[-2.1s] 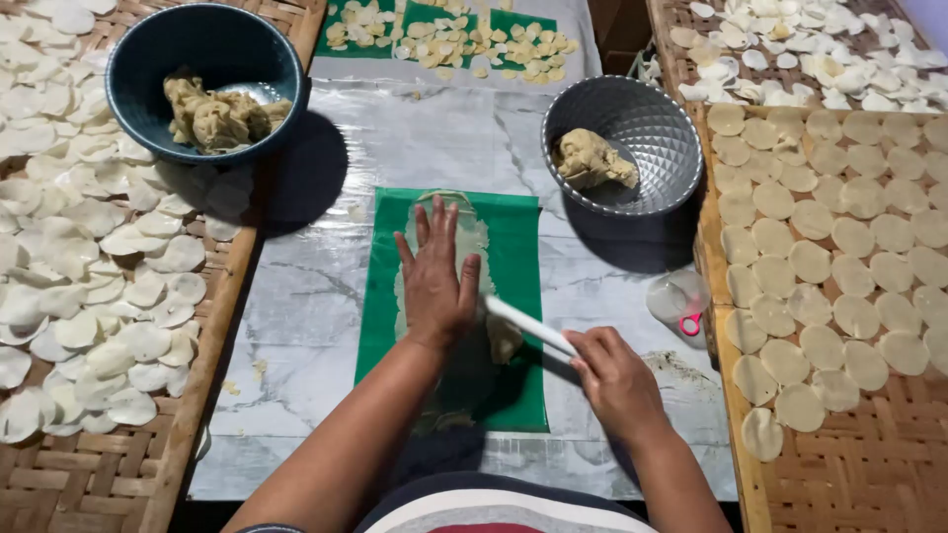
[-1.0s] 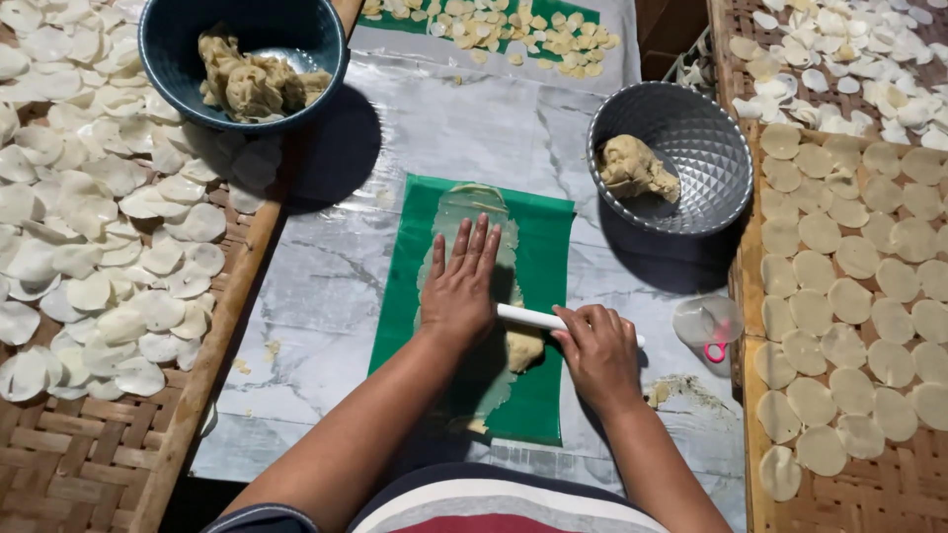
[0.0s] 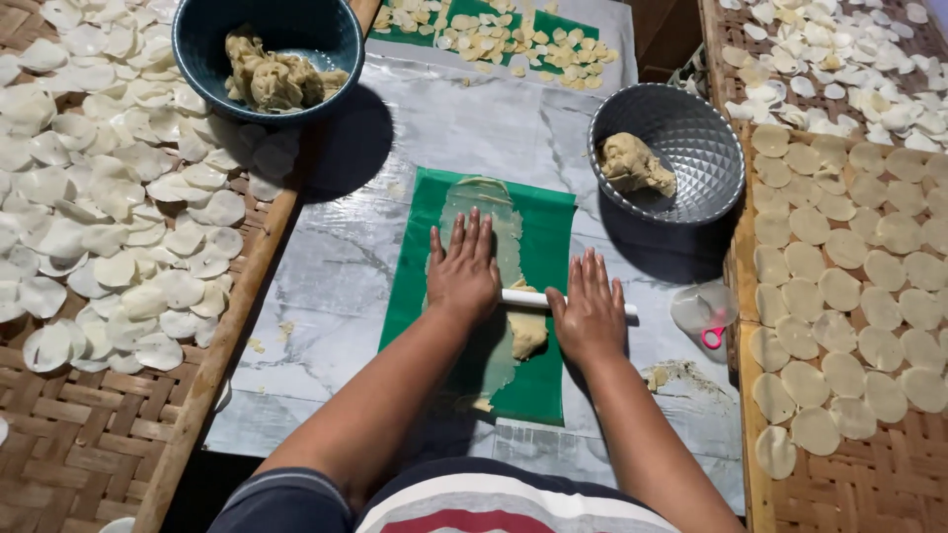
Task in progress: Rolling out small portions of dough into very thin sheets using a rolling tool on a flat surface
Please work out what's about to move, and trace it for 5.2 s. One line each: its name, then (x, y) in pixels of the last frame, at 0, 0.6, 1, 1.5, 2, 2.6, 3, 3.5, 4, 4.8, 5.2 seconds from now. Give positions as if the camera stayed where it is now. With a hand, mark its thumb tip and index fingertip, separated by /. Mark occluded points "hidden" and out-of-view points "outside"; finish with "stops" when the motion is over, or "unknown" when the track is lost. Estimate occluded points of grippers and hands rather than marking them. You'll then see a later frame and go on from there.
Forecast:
white rolling pin: (542, 301) (547, 318) (545, 292) (548, 328) (534, 314) (536, 318) (538, 295) (539, 323) (529, 329) (535, 305) (536, 304)
left hand: (494, 262)/(487, 220) (501, 306)/(494, 265) (505, 250)/(493, 211) (495, 299)/(496, 249) (494, 261)/(484, 219) (497, 307)/(489, 265) (497, 247)/(487, 209) (495, 305)/(488, 270) (485, 291)/(479, 251) (480, 280)/(473, 240) (483, 274)/(477, 232)
right hand: (546, 292)/(576, 259) (564, 326)/(571, 290) (552, 265)/(575, 230) (559, 343)/(561, 319) (548, 294)/(565, 262) (544, 321)/(568, 278) (543, 259)/(566, 223) (556, 339)/(552, 317) (541, 331)/(550, 290) (548, 317)/(548, 290) (535, 332)/(561, 285)

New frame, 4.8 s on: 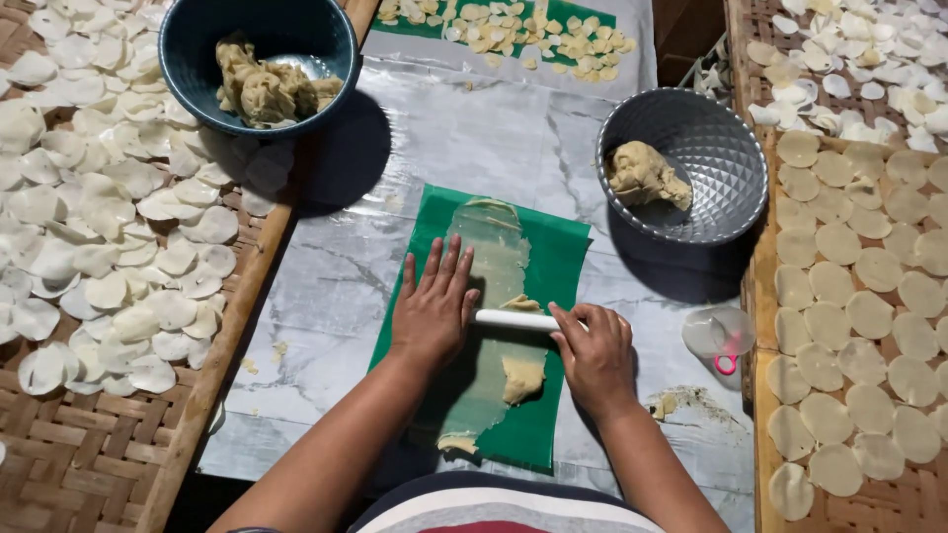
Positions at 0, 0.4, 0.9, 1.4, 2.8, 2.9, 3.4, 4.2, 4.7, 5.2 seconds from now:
white rolling pin: (535, 321) (536, 321) (537, 324) (531, 370) (499, 369) (497, 370) (512, 322) (529, 290) (529, 315) (532, 380)
left hand: (478, 294)/(471, 250) (481, 288)/(475, 243) (485, 308)/(481, 263) (496, 336)/(498, 294) (479, 350)/(482, 307) (472, 349)/(473, 303) (477, 244)/(463, 202) (507, 235)/(497, 196) (499, 299)/(506, 262) (502, 342)/(510, 300)
right hand: (549, 333)/(549, 305) (535, 349)/(563, 300) (544, 349)/(560, 306) (546, 392)/(560, 355) (546, 386)/(542, 351) (540, 377)/(535, 344) (539, 274)/(554, 238) (550, 249)/(584, 216) (552, 338)/(561, 316) (551, 401)/(580, 365)

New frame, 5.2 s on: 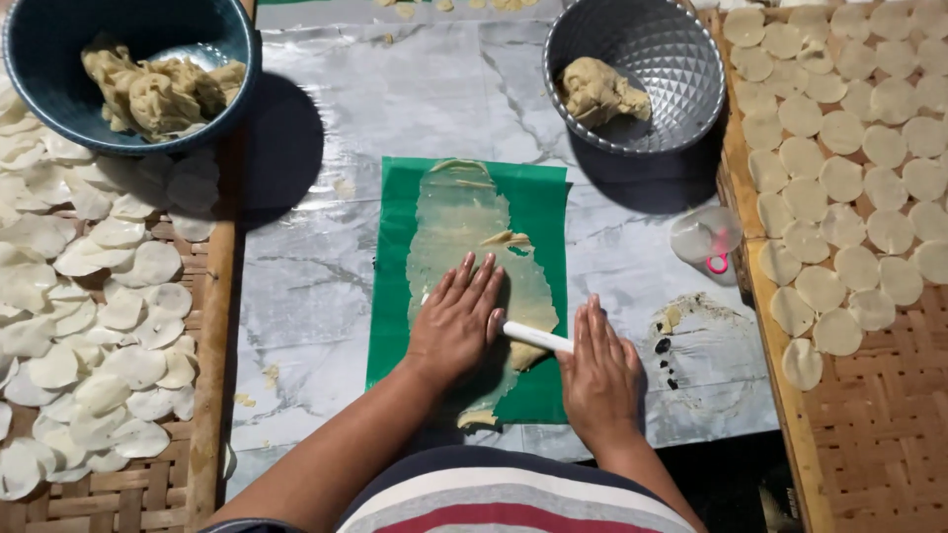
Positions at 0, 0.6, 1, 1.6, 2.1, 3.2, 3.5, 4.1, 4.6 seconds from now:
white rolling pin: (539, 338) (554, 280) (544, 315) (512, 256) (564, 277) (522, 280) (518, 264) (511, 255) (487, 291)
green plastic sheet: (470, 290) (476, 291) (482, 292) (479, 277) (486, 290) (437, 244) (432, 244) (436, 257) (431, 262)
thin flattened dough sheet: (474, 293) (479, 293) (485, 291) (477, 281) (489, 289) (443, 247) (433, 247) (438, 258) (441, 256)
left hand: (500, 309)/(496, 264) (532, 200)/(517, 151) (501, 303)/(508, 262) (461, 213)/(438, 170) (379, 251)/(354, 221) (497, 236)/(498, 191) (494, 217)/(486, 168) (491, 361)/(503, 317) (457, 288)/(443, 244)
right hand: (561, 351)/(581, 308) (582, 232)/(611, 194) (569, 333)/(566, 309) (521, 218)/(536, 177) (582, 338)/(597, 324) (525, 301)/(533, 263) (530, 262)/(542, 226) (545, 287)/(545, 265) (519, 300)/(508, 274)

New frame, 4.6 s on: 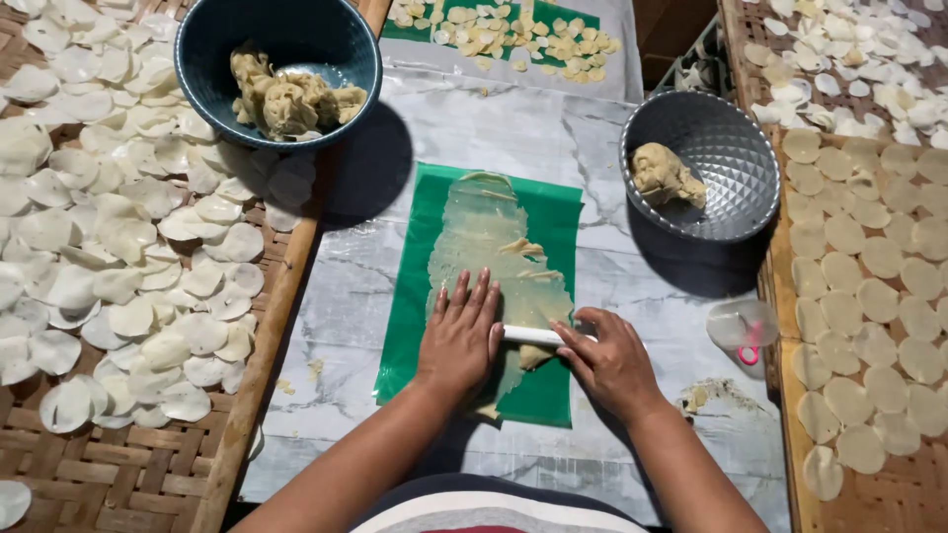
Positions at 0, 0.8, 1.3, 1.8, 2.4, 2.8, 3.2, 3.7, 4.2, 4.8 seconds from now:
white rolling pin: (529, 336) (538, 321) (533, 280) (533, 302) (533, 267) (533, 280) (529, 284) (518, 256) (514, 263) (508, 273)
left hand: (502, 327)/(498, 285) (504, 314)/(488, 271) (496, 226)/(477, 187) (500, 285)/(489, 241) (500, 206)/(482, 168) (514, 265)/(517, 231) (513, 256)/(509, 217) (486, 224)/(479, 182) (480, 232)/(472, 185) (481, 265)/(477, 222)
right hand: (557, 351)/(551, 325) (570, 322)/(587, 284) (560, 236)/(574, 201) (561, 299)/(577, 259) (556, 223)/(576, 187) (555, 261)/(573, 221) (542, 270)/(568, 286) (555, 246)/(567, 203) (544, 256)/(568, 221) (532, 275)/(528, 246)

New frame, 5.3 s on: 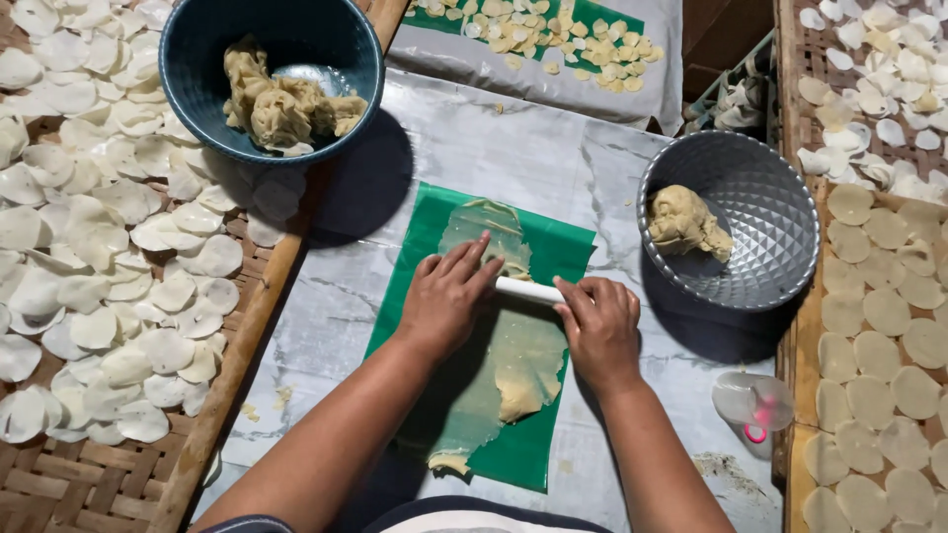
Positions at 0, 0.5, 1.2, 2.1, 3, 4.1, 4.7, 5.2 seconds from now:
white rolling pin: (530, 290) (541, 279) (531, 325) (523, 334) (558, 324) (515, 349) (528, 392) (540, 345)
left hand: (495, 289)/(504, 259) (515, 218)/(502, 170) (488, 310)/(481, 260) (499, 334)/(498, 285) (543, 279)/(539, 232) (480, 286)/(465, 238) (486, 382)/(473, 334) (503, 273)/(493, 226)
right hand: (551, 307)/(555, 280) (570, 260)/(584, 226) (547, 369)/(577, 321) (575, 369)/(564, 334) (579, 319)/(608, 282) (539, 316)/(553, 270) (563, 416)/(594, 368) (572, 287)/(602, 249)

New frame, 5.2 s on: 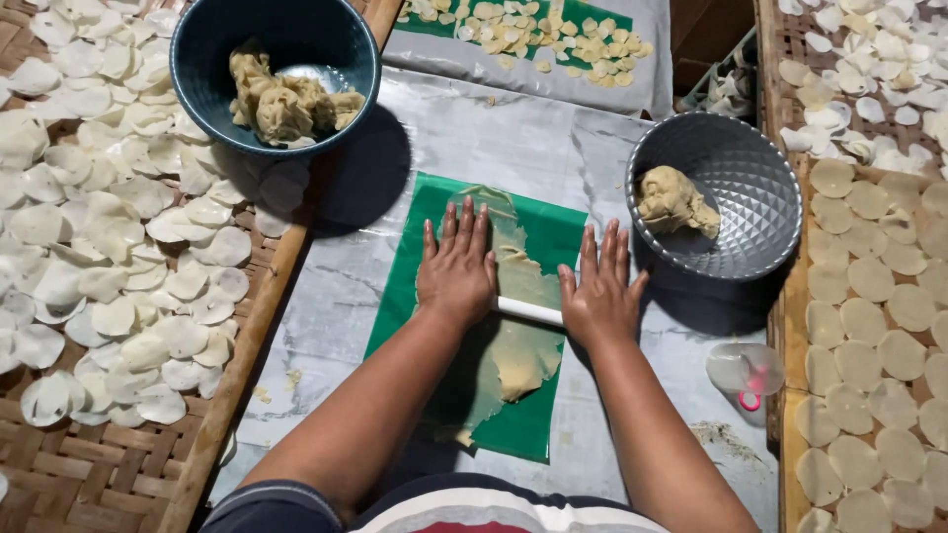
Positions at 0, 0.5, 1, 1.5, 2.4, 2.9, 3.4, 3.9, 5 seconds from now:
white rolling pin: (530, 324) (531, 353) (534, 374) (543, 334) (513, 412) (518, 408) (542, 384) (530, 396) (535, 376)
left hand: (492, 254)/(481, 209) (491, 335)/(485, 290) (499, 325)/(496, 275) (526, 264)/(513, 220) (473, 365)/(471, 310) (486, 367)/(471, 315) (504, 330)/(490, 286) (498, 359)/(493, 308) (501, 321)/(489, 277)
right hand: (560, 267)/(589, 229) (548, 379)/(548, 343) (549, 392)/(581, 353) (556, 332)/(582, 343) (549, 403)/(567, 354) (540, 407)/(569, 369) (551, 405)/(576, 388) (562, 391)/(581, 352) (569, 361)/(583, 378)

